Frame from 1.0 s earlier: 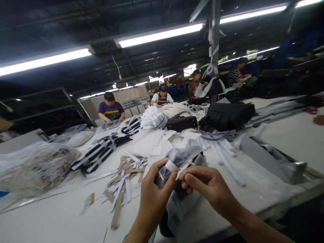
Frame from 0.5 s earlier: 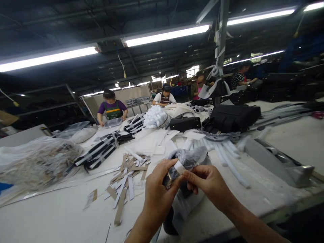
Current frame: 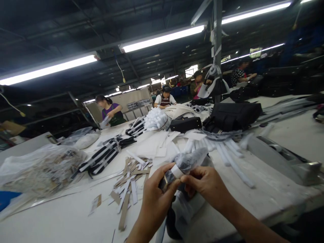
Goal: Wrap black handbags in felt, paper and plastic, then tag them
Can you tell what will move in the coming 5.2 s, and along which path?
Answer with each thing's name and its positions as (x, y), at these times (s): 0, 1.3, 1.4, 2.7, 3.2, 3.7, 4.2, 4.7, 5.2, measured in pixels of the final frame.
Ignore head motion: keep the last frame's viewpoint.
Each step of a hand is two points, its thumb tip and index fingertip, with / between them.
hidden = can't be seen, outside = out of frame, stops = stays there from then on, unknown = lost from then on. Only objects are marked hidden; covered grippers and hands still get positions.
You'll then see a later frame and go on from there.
black handbag with wrapping and buckled strap: (186, 194) (192, 195) stops
brown and white hang tags on a string: hidden hidden hidden (152, 184) (144, 168) (177, 173) (189, 168) (172, 183) (170, 184)
left hand: (180, 179)/(176, 166) (181, 174)/(178, 165) (185, 175)/(181, 166) (150, 180)/(148, 178) (139, 154)/(142, 159) (154, 156)/(157, 158) (154, 152)/(157, 147) (157, 149)/(161, 145) (167, 147)/(169, 141)
right hand: (179, 177)/(185, 187) (199, 179)/(195, 175) (197, 178)/(191, 174) unknown

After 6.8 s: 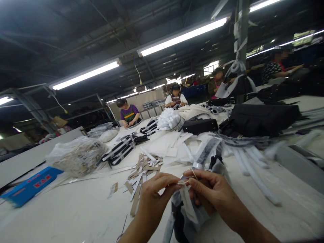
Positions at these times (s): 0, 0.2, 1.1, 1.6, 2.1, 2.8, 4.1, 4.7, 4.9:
brown and white hang tags on a string: (189, 199) (187, 190) (178, 180) (187, 202) (188, 206) (189, 210) (201, 202) (199, 221) (193, 226)
left hand: (179, 185)/(182, 183) (169, 179)/(177, 173) (171, 169)/(171, 175) (174, 169)/(174, 175) (180, 170)/(180, 162) (173, 167)/(172, 159) (176, 184)/(178, 182) (165, 195)/(165, 205) (159, 199)/(161, 205)
right hand: (187, 179)/(182, 176) (190, 182)/(185, 171) (196, 184)/(194, 167) (191, 185)/(188, 176) (194, 192)/(197, 199) (186, 218)/(178, 195) (190, 193)/(192, 198) (185, 215)/(186, 203) (186, 213)/(185, 211)

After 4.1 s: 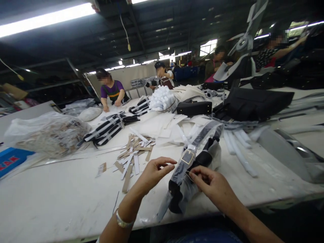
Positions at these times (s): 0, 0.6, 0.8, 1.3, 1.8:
brown and white hang tags on a string: (200, 181) (200, 200) (196, 206) (182, 194) (171, 181)
left hand: (175, 166)/(177, 164) (164, 177)/(163, 186) (158, 181)/(159, 188) (169, 186)/(171, 175) (170, 185)/(169, 178)
right hand: (190, 174)/(190, 177) (185, 195)/(184, 183) (188, 194)/(186, 192) (185, 191)/(176, 186) (179, 184)/(166, 178)

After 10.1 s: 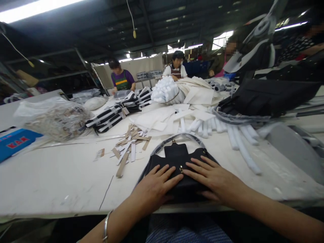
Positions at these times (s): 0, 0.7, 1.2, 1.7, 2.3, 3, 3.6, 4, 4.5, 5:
white felt sheet: hidden hidden (175, 123) (174, 102) (180, 173) (183, 169) (180, 170) (180, 171) (180, 171) (182, 173)
left hand: (171, 194)/(182, 176) (180, 209)/(187, 192) unknown
right hand: (201, 187)/(183, 172) (187, 161)/(183, 160) (168, 114)/(169, 115) (184, 118)/(182, 117) (195, 191)/(175, 179) (188, 199)/(175, 179) (192, 179)/(180, 173) (190, 180)/(182, 180) (190, 179)/(182, 176) (192, 191)/(181, 175)

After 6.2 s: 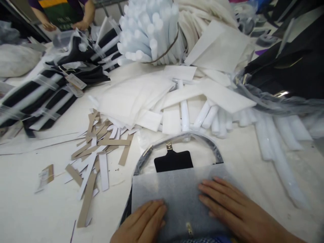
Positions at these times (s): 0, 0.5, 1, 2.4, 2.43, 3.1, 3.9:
black handbag with gold clasp: (180, 199) (181, 203) (181, 201) (187, 227) (188, 230) outside (194, 239)
white felt sheet: (182, 201) (185, 215) (185, 210) outside outside outside outside
right hand: (217, 211)/(199, 199) (208, 204)/(199, 188) (196, 181)/(188, 174) (205, 225)/(185, 223) (206, 229)/(186, 226) (208, 237)/(189, 237) (197, 236)/(184, 226)

